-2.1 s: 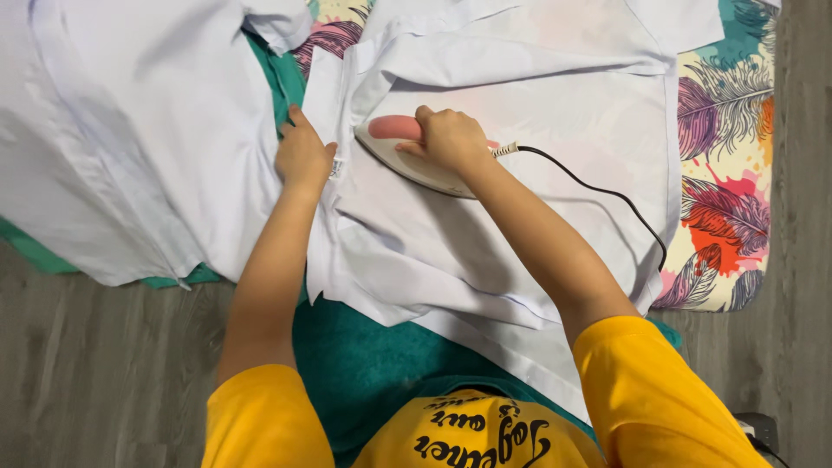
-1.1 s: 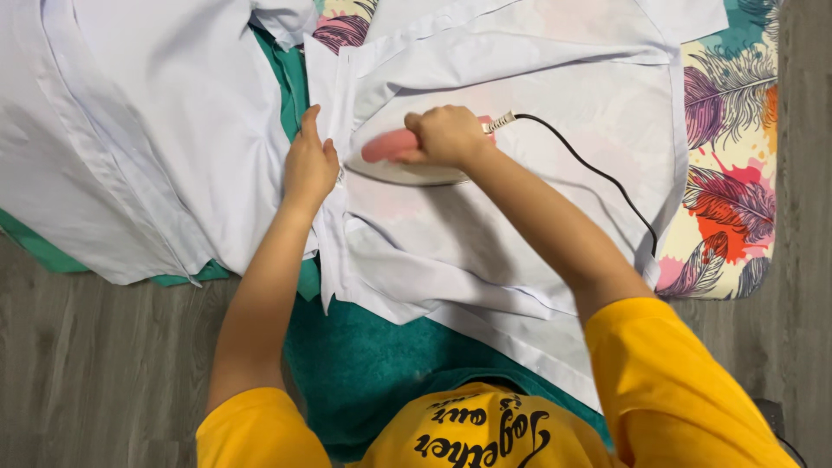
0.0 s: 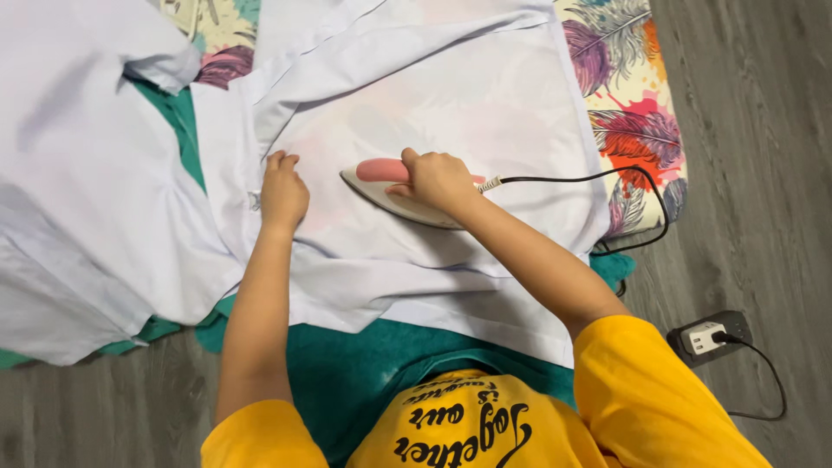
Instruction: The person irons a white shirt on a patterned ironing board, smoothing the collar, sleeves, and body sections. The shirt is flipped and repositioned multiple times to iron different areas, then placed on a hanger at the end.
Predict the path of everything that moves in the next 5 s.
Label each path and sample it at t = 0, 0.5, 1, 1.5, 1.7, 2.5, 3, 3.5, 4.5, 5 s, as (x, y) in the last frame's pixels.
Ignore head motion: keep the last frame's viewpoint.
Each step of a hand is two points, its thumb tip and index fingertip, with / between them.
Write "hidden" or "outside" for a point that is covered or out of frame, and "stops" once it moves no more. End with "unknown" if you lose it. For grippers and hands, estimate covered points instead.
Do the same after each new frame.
white iron with pink handle: (410, 189) (572, 144) (570, 110) (567, 92) (590, 141) (752, 226) (727, 244) (741, 242) stops
white shirt with green shoulder tabs: (416, 149) (416, 149) (416, 149) (416, 149) (416, 149) (416, 149) (416, 149) (416, 149) (421, 131) (426, 140)
left hand: (294, 174)/(295, 156) (342, 172)/(302, 141) (345, 179)/(302, 147) (354, 183)/(302, 148) (352, 183)/(299, 148) (277, 170)/(262, 164) (279, 153)/(239, 113) (283, 136)/(240, 99) (278, 63)/(240, 24) (281, 167)/(233, 149)
right hand: (397, 190)/(418, 163) (564, 121)/(596, 116) (570, 80)/(600, 74) (568, 62)/(598, 58) (595, 109)/(628, 95) (762, 220)/(787, 238) (716, 237)/(748, 253) (692, 196)/(731, 197) (572, 7)/outside (684, 230)/(753, 252)

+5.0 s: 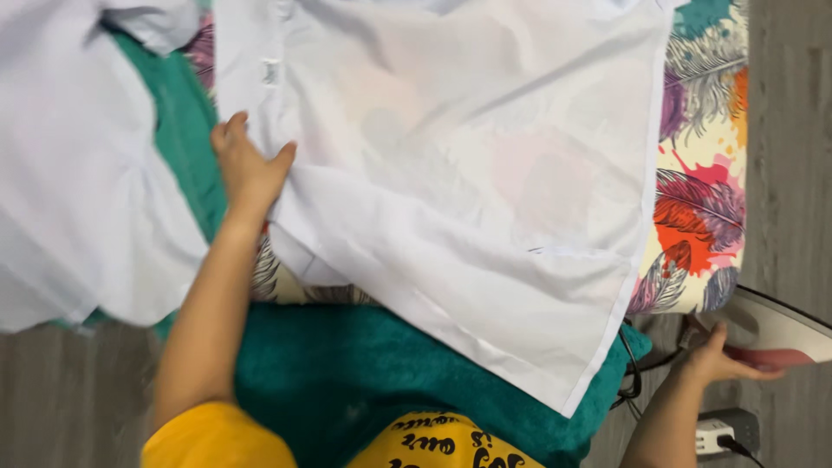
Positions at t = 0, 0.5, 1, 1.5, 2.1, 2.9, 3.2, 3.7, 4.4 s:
white iron with pink handle: (767, 331) (786, 295) (448, 83) (404, 142) (401, 129) (449, 85) (412, 149) (405, 104) (366, 114)
white shirt with green shoulder tabs: (462, 149) (467, 161) (483, 154) (480, 153) (483, 161) (489, 154) (483, 151) (483, 146) (481, 138)
left hand: (289, 147)/(237, 114) (274, 140)/(255, 131) (309, 125)/(288, 127) (278, 115)/(280, 120) (281, 121)/(278, 131) (302, 104)/(271, 90) (293, 93)/(275, 65) (294, 91)/(276, 69) (282, 84)/(272, 74)
right hand: (726, 322)/(800, 368) (782, 293)/outside (425, 74)/(450, 38) (365, 159)/(386, 126) (377, 133)/(388, 101) (418, 71)/(449, 47) (381, 154)/(398, 120) (376, 103)/(395, 71) (336, 83)/(369, 56)

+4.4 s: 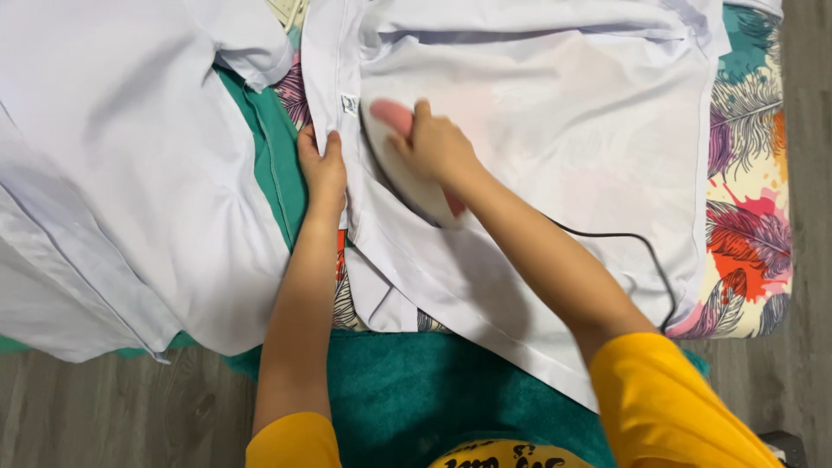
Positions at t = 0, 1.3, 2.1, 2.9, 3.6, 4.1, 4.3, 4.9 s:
white iron with pink handle: (411, 159) (638, 242) (699, 239) (673, 265) (726, 192) (506, 168) (509, 211) (733, 159)
left hand: (335, 135)/(325, 125) (436, 205)/(411, 163) (429, 223)/(411, 170) (430, 225)/(413, 169) (431, 224)/(412, 168) (433, 222)/(393, 158) (435, 223)/(389, 153) (461, 216)/(428, 159)
right hand: (393, 137)/(424, 110) (631, 244)/(653, 226) (688, 232)/(726, 219) (673, 275)/(688, 250) (722, 164)/(759, 171) (491, 159)/(514, 142) (494, 210)/(520, 191) (745, 122)/(767, 111)

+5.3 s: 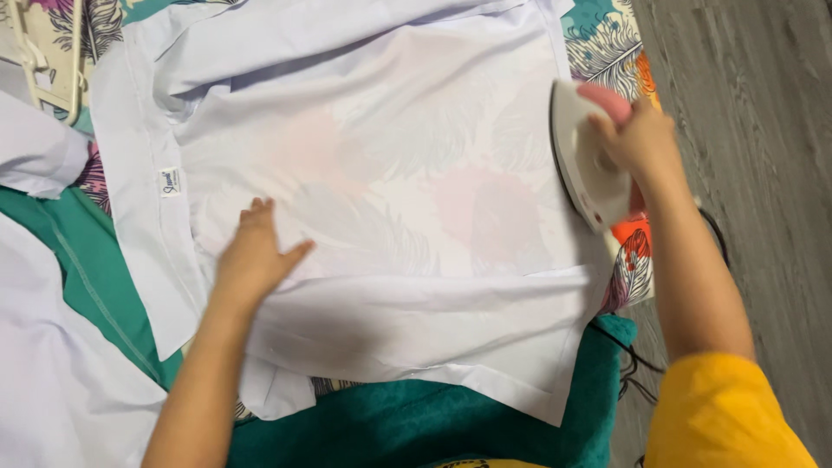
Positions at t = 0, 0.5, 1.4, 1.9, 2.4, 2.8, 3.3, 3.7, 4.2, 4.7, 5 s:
white iron with pink handle: (595, 151) (408, 161) (341, 255) (607, 186) (753, 215) (736, 278) (721, 301) (715, 290) stops
white shirt with green shoulder tabs: (377, 195) (393, 200) (397, 215) (406, 205) (406, 205) (406, 205) (406, 205) (392, 198) (391, 171) (402, 145) (392, 148)
left hand: (313, 244)/(266, 197) (188, 197)/(158, 202) (189, 204)/(157, 191) (354, 219)/(316, 178) (337, 338)/(330, 248) (336, 354)/(352, 306) (335, 362)/(342, 314) (334, 284)/(332, 285) (337, 229)/(325, 213) (303, 201)/(273, 136) (253, 260)/(247, 229)
right hand: (595, 118)/(625, 113) (384, 162)/(397, 129) (311, 267)/(330, 229) (603, 160)/(637, 152) (766, 230)/(802, 229) (734, 285)/(768, 299) (712, 296)/(749, 309) (682, 291)/(737, 314) (535, 307)/(527, 298) (586, 183)/(598, 163) (565, 214)/(587, 186)

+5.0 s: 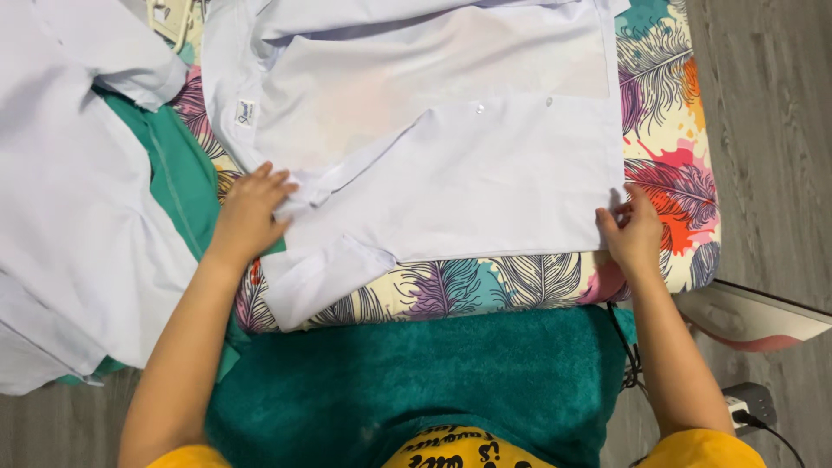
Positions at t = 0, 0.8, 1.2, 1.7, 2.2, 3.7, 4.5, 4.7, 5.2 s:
white shirt with green shoulder tabs: (439, 124) (433, 119) (432, 124) (429, 128) (410, 122) (426, 118) (436, 138) (435, 147) (439, 154)
left hand: (295, 215)/(295, 185) (308, 282)/(278, 242) (350, 375)/(346, 357) (279, 191)/(240, 180) (271, 187)/(241, 172) (276, 125)/(272, 115) (292, 247)/(270, 232) (276, 259)/(253, 245) (316, 334)/(312, 312)
right hand: (599, 213)/(625, 188) (603, 229)/(636, 213) (604, 224)/(643, 204) (257, 179)/(237, 172) (212, 99)/(220, 90) (574, 127)/(598, 111) (620, 208)/(640, 224) (619, 215)/(636, 226) (627, 217)/(640, 231)

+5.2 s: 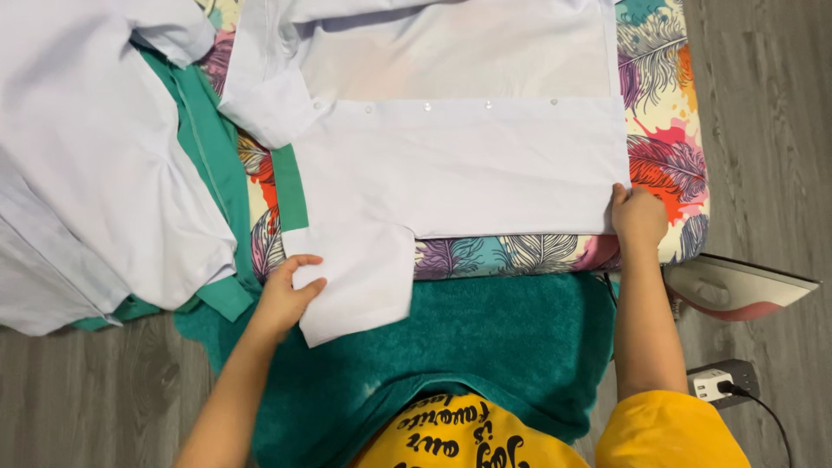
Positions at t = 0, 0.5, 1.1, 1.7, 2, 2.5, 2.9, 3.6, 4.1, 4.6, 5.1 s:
white iron with pink handle: (736, 289) (736, 289) (773, 230) (361, 194) (323, 160) (334, 163) (414, 192) (359, 150) (364, 167) (385, 180) (431, 166)
white shirt with green shoulder tabs: (449, 114) (439, 104) (445, 110) (426, 112) (422, 113) (431, 115) (435, 119) (415, 112) stops
left hand: (326, 282)/(322, 264) (336, 170)/(338, 149) (276, 128)/(235, 100) (269, 115)/(256, 107) (270, 122)/(256, 109) (269, 118)/(257, 105) (275, 120)/(262, 114) (271, 121)/(259, 119) (274, 120)/(262, 117) (300, 136)/(289, 113) (344, 158)/(310, 128)
right hand: (617, 187)/(629, 202) (717, 270)/(759, 300) (770, 235)/(812, 206) (355, 206)/(360, 171) (300, 160)/(315, 132) (316, 169)/(330, 143) (393, 191)/(409, 163) (339, 135)/(353, 106) (334, 143)/(351, 113) (366, 163)/(382, 135) (414, 146)/(433, 121)

